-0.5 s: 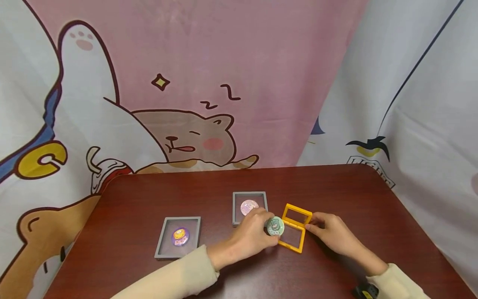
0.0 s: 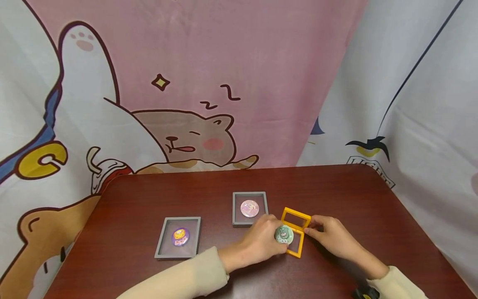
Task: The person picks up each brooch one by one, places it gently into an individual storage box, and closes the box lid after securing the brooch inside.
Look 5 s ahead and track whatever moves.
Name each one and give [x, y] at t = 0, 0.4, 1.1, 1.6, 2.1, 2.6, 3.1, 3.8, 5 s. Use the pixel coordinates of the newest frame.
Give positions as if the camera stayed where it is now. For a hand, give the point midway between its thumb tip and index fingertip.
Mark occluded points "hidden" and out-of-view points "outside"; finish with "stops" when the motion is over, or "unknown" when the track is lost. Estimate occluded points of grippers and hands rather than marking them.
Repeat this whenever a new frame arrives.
left hand: [290, 240] [292, 245] [292, 248] [291, 250] [289, 245] [279, 242] [282, 245] stops
right hand: [309, 230] [309, 231] [309, 231] [309, 230] [309, 230] [312, 220] [313, 220] [313, 222] [310, 246]

